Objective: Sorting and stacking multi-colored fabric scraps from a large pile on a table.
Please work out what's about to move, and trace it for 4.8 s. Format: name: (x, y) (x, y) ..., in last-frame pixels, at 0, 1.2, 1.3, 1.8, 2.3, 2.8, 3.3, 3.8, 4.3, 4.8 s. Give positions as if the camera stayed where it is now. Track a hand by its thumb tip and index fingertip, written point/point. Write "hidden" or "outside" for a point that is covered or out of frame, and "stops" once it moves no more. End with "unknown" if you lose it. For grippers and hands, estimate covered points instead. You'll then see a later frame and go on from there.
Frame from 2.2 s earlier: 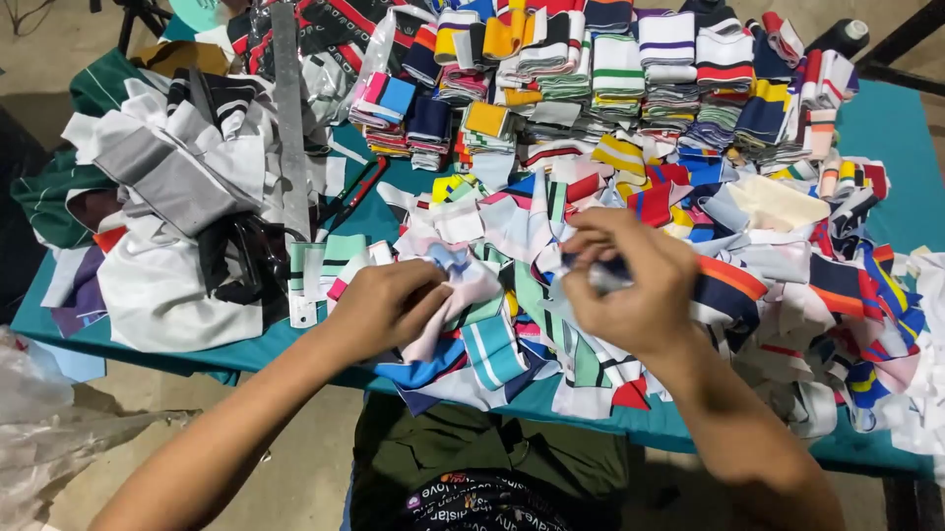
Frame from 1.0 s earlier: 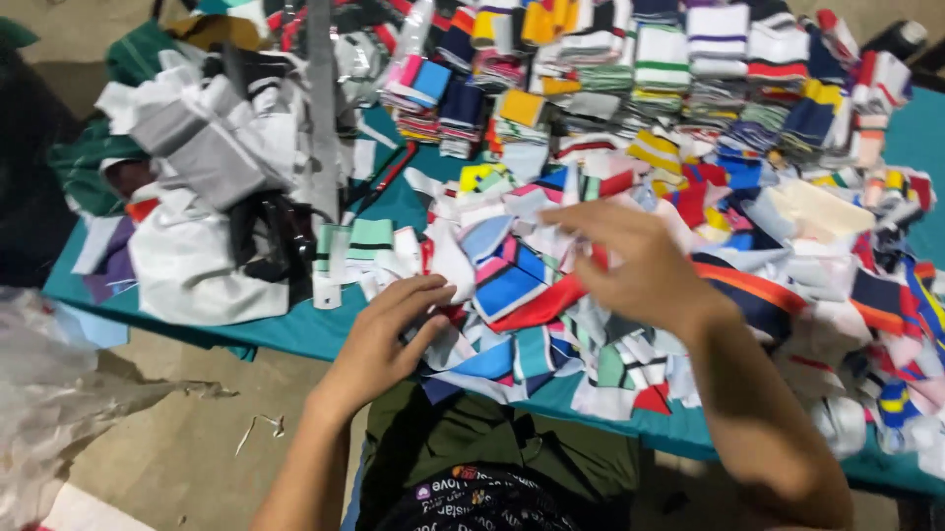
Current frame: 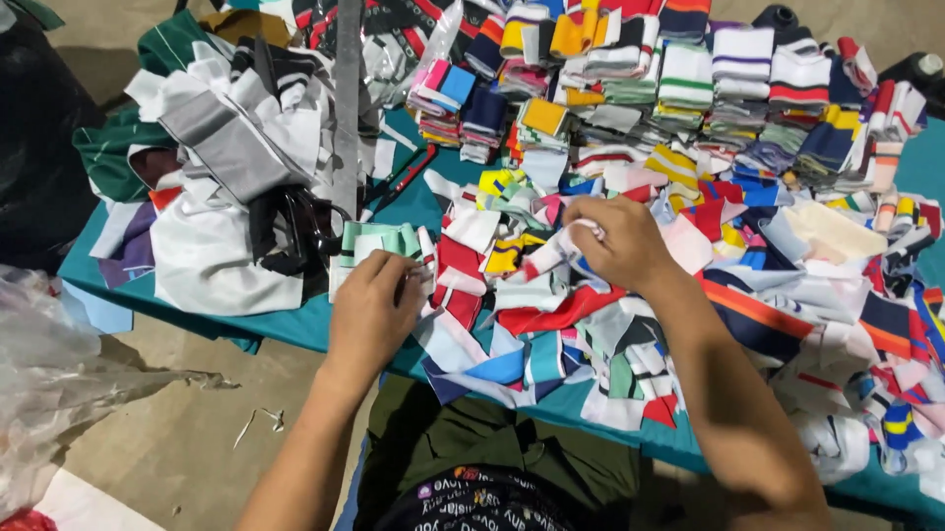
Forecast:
black and white fabric strip: hidden hidden hidden hidden (566, 177) (670, 186) (645, 200) (639, 229) (797, 249) (666, 252)
left hand: (418, 278)/(420, 268) (441, 225)/(441, 192) (438, 212)/(435, 186) (607, 200)/(592, 194) (688, 233)/(690, 218) (638, 249)/(627, 232) (631, 234)/(624, 216) (592, 230)/(594, 223) (609, 239)/(607, 230) (595, 238)/(605, 227)
right hand: (576, 226)/(563, 228) (573, 212)/(593, 191) (579, 202)/(594, 184) (572, 254)/(570, 243) (606, 213)/(595, 212) (654, 178)/(619, 206) (671, 165)/(655, 225) (659, 186)/(675, 246) outside (715, 236)/(726, 196)

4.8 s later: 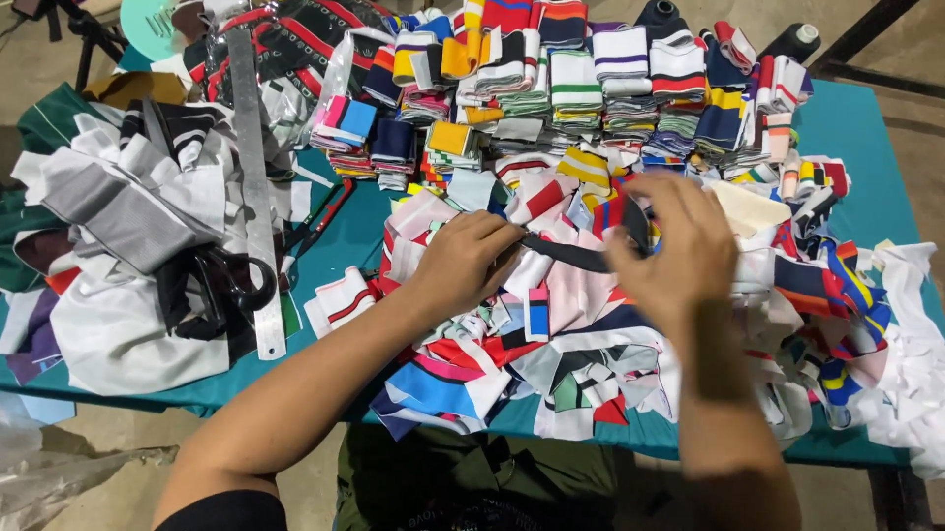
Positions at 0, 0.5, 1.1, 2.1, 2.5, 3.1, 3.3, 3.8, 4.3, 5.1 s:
black and white fabric strip: (583, 255) (537, 235) (601, 229) (532, 241) (527, 238) (756, 278) (638, 260) (523, 230) (536, 231) (609, 267)
left hand: (518, 251)/(525, 238) (516, 245)/(521, 234) (519, 247)/(526, 230) (517, 244)/(514, 242) (523, 248)/(523, 238) (517, 238)/(517, 229) (531, 256)/(534, 220) (502, 228)/(514, 210) (499, 239)/(513, 231) (581, 259)/(543, 217)
right hand: (623, 234)/(622, 195) (522, 230)/(537, 262) (675, 216)/(664, 265) (509, 247)/(512, 218) (541, 237)/(537, 247) (835, 257)/(785, 207) (647, 202)/(641, 205) (525, 247)/(518, 220) (569, 207)/(554, 200) (568, 236)/(585, 182)

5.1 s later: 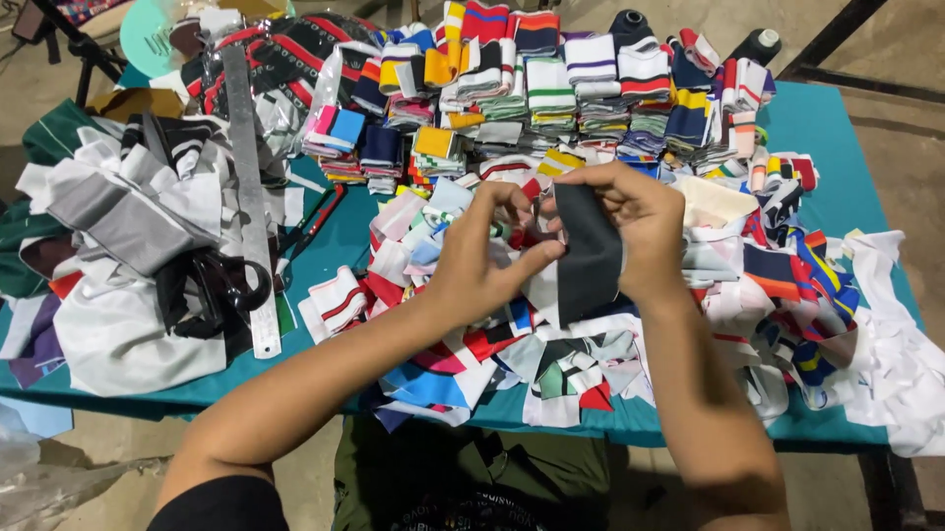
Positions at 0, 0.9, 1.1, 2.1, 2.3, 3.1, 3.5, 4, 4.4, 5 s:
black and white fabric strip: (586, 254) (566, 218) (583, 238) (524, 256) (497, 253) (483, 263) (553, 240) (538, 253) (552, 243) (540, 234)
left hand: (560, 246)/(523, 209) (568, 250)/(564, 256) (570, 245)/(556, 251) (511, 292)/(516, 256) (491, 285)/(455, 225) (409, 245)/(411, 241) (553, 227)/(559, 195) (524, 238)/(515, 248) (521, 228)/(522, 247) (515, 213)/(518, 226)
right hand: (547, 225)/(561, 176) (604, 260)/(617, 187) (573, 269)/(572, 224) (547, 296)/(556, 292) (550, 285)/(557, 288) (533, 253)/(521, 251) (541, 229)/(533, 228) (541, 248)/(525, 236) (553, 230)/(551, 227) (559, 229)/(559, 219)

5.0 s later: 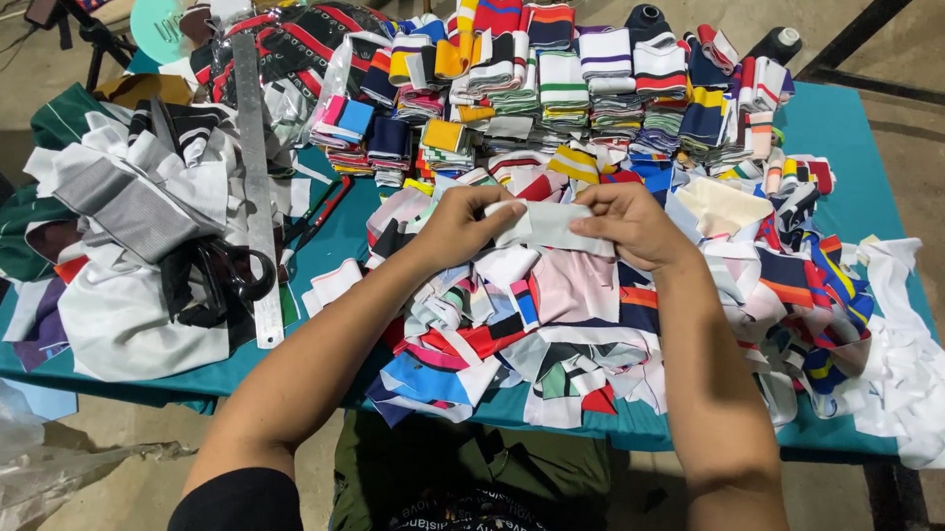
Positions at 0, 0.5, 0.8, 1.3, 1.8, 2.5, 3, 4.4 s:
black and white fabric strip: (549, 226) (562, 212) (550, 210) (547, 198) (553, 207) (546, 214) (546, 203) (546, 194)
left hand: (525, 204)/(528, 217) (522, 210)/(530, 214) (501, 182)/(508, 183) (532, 182)/(530, 197) (570, 190)/(566, 186) (562, 199)/(550, 192) (560, 192)/(554, 187) (550, 200)/(545, 191)
right hand: (568, 221)/(569, 212) (599, 186)/(598, 183) (602, 186)/(598, 178) (581, 175)/(595, 174) (569, 191)/(570, 176) (563, 195)/(559, 193) (562, 195)/(569, 187) (578, 178)/(583, 176)

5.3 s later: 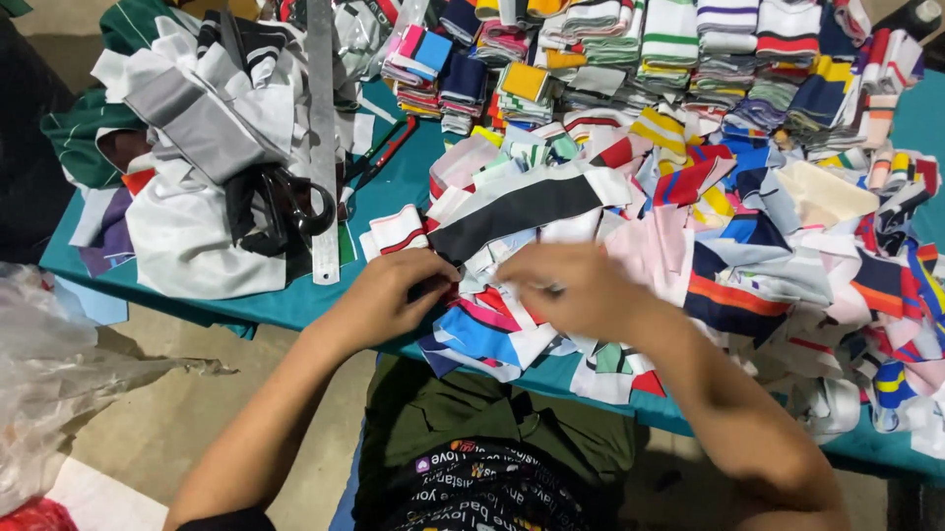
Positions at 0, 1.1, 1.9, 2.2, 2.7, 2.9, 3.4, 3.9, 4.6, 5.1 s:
black and white fabric strip: (520, 211) (520, 211) (520, 211) (520, 211) (520, 211) (542, 200) (538, 201) (517, 211) (535, 230) (605, 245)
left hand: (443, 290)/(455, 283) (393, 272)/(409, 265) (381, 263)/(397, 251) (376, 276)/(395, 258) (460, 220)/(457, 202) (459, 228)/(457, 214) (467, 200)/(476, 205) (468, 219)/(499, 215) (439, 210)/(448, 221) (524, 192)/(522, 210)
right hand: (510, 285)/(495, 280) (531, 249)/(525, 236) (466, 302)/(451, 303) (462, 267)/(459, 264) (656, 181)/(641, 163) (672, 203)/(662, 180) (576, 202)/(557, 154) (504, 226)/(497, 205) (628, 233)/(622, 232) (682, 276)/(673, 259)

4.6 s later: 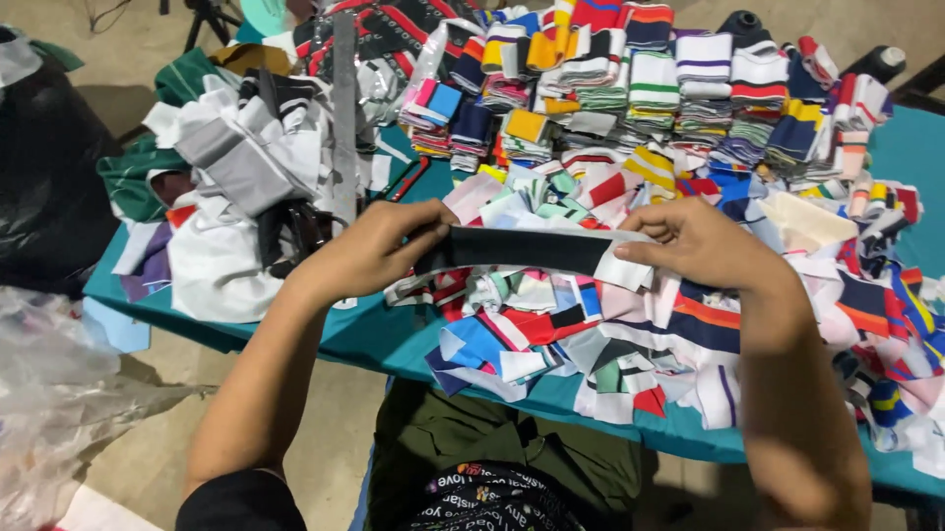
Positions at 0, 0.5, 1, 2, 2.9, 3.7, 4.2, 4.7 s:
black and white fabric strip: (529, 251) (590, 265) (582, 244) (549, 247) (542, 246) (544, 245) (654, 267) (634, 262)
left hand: (444, 234)/(452, 244) (520, 219)/(518, 234) (505, 205)/(513, 211) (630, 280)/(640, 268) (690, 284)/(692, 270) (684, 280)/(670, 267) (550, 268)/(534, 266) (516, 266)/(506, 253)
right hand: (618, 255)/(612, 254) (671, 296)/(662, 280) (682, 258)/(664, 243) (692, 292)/(696, 274) (689, 278)/(695, 268) (695, 269)/(688, 269) (808, 263)/(806, 256) (783, 266)/(777, 259)

